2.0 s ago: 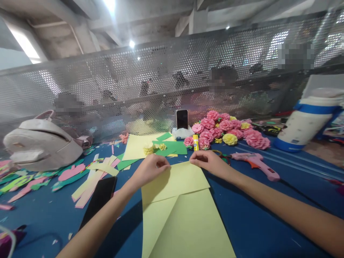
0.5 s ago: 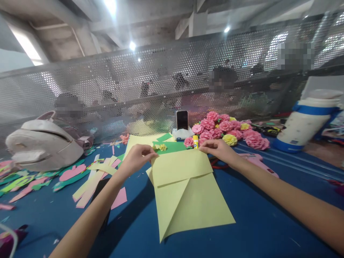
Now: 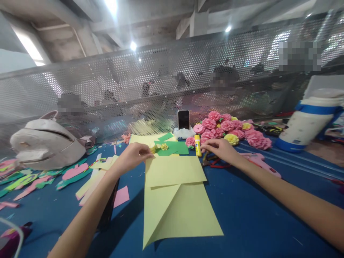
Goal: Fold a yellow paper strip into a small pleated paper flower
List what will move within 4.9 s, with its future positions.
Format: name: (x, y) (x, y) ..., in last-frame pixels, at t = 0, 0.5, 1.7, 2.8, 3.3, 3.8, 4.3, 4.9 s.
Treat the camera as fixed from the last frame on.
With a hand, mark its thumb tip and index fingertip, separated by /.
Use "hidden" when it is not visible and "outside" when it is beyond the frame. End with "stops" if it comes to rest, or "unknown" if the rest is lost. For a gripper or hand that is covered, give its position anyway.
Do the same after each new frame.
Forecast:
large yellow paper sheet: (178, 199) (171, 201) (171, 199) (179, 196) (172, 183) (174, 182) (175, 204) (177, 210)
left hand: (153, 155)/(151, 160) (150, 157)/(149, 162) (150, 156)/(150, 161) (155, 153)/(154, 158) (144, 143)/(142, 150) (156, 151)/(155, 148) (167, 158)/(171, 155) (172, 163)/(170, 166)
right hand: (201, 145)/(203, 151) (197, 139)/(199, 136) (197, 141)/(198, 134) (175, 159)/(188, 165) (176, 152)/(190, 156) (173, 156)/(172, 154) (174, 157)/(166, 151) (185, 169)/(190, 168)

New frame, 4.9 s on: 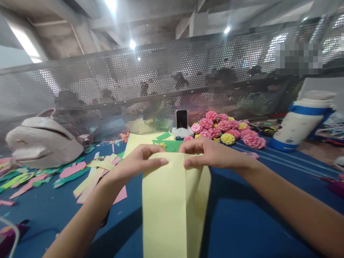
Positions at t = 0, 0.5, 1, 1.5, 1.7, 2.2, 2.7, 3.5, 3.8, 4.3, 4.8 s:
large yellow paper sheet: (173, 205) (190, 208) (190, 208) (189, 208) (189, 208) (194, 206) (194, 220) stops
left hand: (169, 160)/(168, 163) (170, 166)/(167, 169) (171, 163)/(169, 169) (170, 162)/(169, 169) (171, 162)/(169, 168) (165, 155)/(163, 159) (162, 185)/(155, 189) (161, 185)/(154, 191) (161, 185)/(154, 191) (161, 185)/(156, 191) (160, 181)/(156, 188)
right hand: (182, 166)/(186, 166) (175, 169)/(179, 172) (173, 163)/(174, 169) (174, 164)/(175, 169) (174, 163)/(176, 170) (182, 161)/(195, 161) (182, 180)/(190, 186) (183, 180)/(187, 187) (183, 180)/(187, 187) (183, 180)/(187, 188) (184, 176)/(186, 184)

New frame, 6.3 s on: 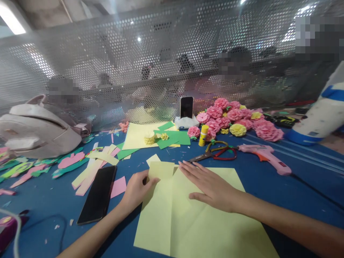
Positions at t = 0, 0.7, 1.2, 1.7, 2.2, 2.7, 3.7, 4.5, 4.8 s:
large yellow paper sheet: (200, 215) (206, 216) (208, 215) (209, 214) (209, 214) (208, 208) stops
left hand: (156, 177)/(148, 184) (157, 186)/(150, 195) (156, 187)/(141, 201) (155, 195)/(139, 206) (157, 197)/(140, 208) (157, 210)/(138, 215) (157, 212)/(135, 216) stops
right hand: (189, 198)/(179, 168) (193, 215)/(181, 180) (195, 219)/(181, 184) unknown

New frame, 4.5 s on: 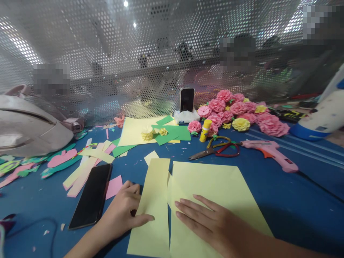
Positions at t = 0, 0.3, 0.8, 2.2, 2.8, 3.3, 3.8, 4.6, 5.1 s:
large yellow paper sheet: (212, 209) (213, 209) (215, 212) (224, 230) stops
wide yellow paper strip: (153, 206) (151, 206) (152, 202) (124, 180) (142, 189) (175, 216) (197, 230) (204, 216) (199, 209)
narrow yellow paper strip: (150, 156) (150, 156) (150, 156) (158, 164) (170, 211) (198, 234) (238, 250) (216, 208) (206, 201)
left hand: (155, 217)/(132, 220) (155, 217)/(132, 220) (152, 209)/(147, 216) (128, 188)/(125, 161) (150, 169)/(154, 168) (205, 221)/(199, 197) (180, 224)/(177, 213) (181, 212)/(178, 189) (173, 198)/(168, 179)
right hand: outside/(176, 217) outside/(177, 217) outside/(179, 218) (149, 147)/(148, 142) (172, 155)/(174, 156) (197, 162)/(203, 166) (238, 192)/(251, 193) (239, 187)/(232, 172) (233, 191)/(239, 189)

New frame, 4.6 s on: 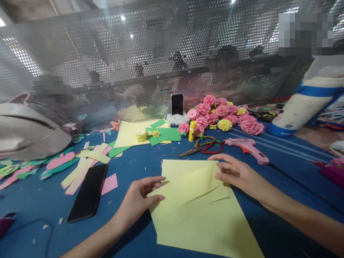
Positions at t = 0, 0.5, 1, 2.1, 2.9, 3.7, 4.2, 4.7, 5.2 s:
narrow yellow paper strip: (191, 188) (183, 182) (181, 184) (181, 185) (183, 187) (183, 186) (183, 186) (183, 187) (183, 197)
left hand: (166, 197)/(166, 179) (159, 186)/(157, 172) (158, 187)/(158, 171) (157, 186)/(159, 176) (164, 189)/(168, 183) (162, 192)/(164, 190) (158, 192)/(167, 191) (158, 197)/(163, 195) (160, 199)/(169, 200)
right hand: (213, 173)/(211, 163) (208, 177)/(216, 177) (206, 178)/(208, 171) (207, 180)/(210, 173) (192, 176)/(190, 177) (188, 179)/(186, 178) (199, 187)/(196, 185) (199, 185)/(199, 187) (202, 186)/(201, 193)

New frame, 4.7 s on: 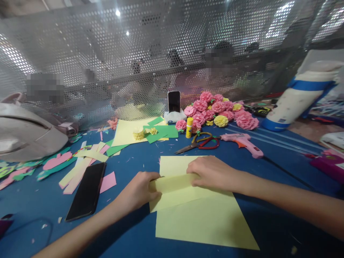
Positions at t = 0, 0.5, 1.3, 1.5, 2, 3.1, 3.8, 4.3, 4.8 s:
wide yellow paper strip: (184, 191) (182, 197) (182, 200) (178, 200) (182, 199) (186, 201) (178, 179) (177, 185) (172, 182)
narrow yellow paper strip: (181, 181) (180, 192) hidden hidden hidden hidden hidden hidden hidden
left hand: (156, 192)/(161, 190) (158, 194)/(167, 195) (141, 203)/(153, 199) (138, 208)/(153, 198) (134, 210)/(152, 196) (166, 225)/(160, 201) (154, 175)/(153, 183) (156, 178)/(153, 177) (156, 180)/(155, 180)
right hand: (196, 180)/(196, 181) (199, 180)/(198, 187) (210, 197)/(194, 188) (191, 213)/(186, 185) (154, 223)/(156, 188) (210, 208)/(202, 180) (200, 177)/(199, 170) (196, 173)/(195, 169) (197, 191)/(191, 184)

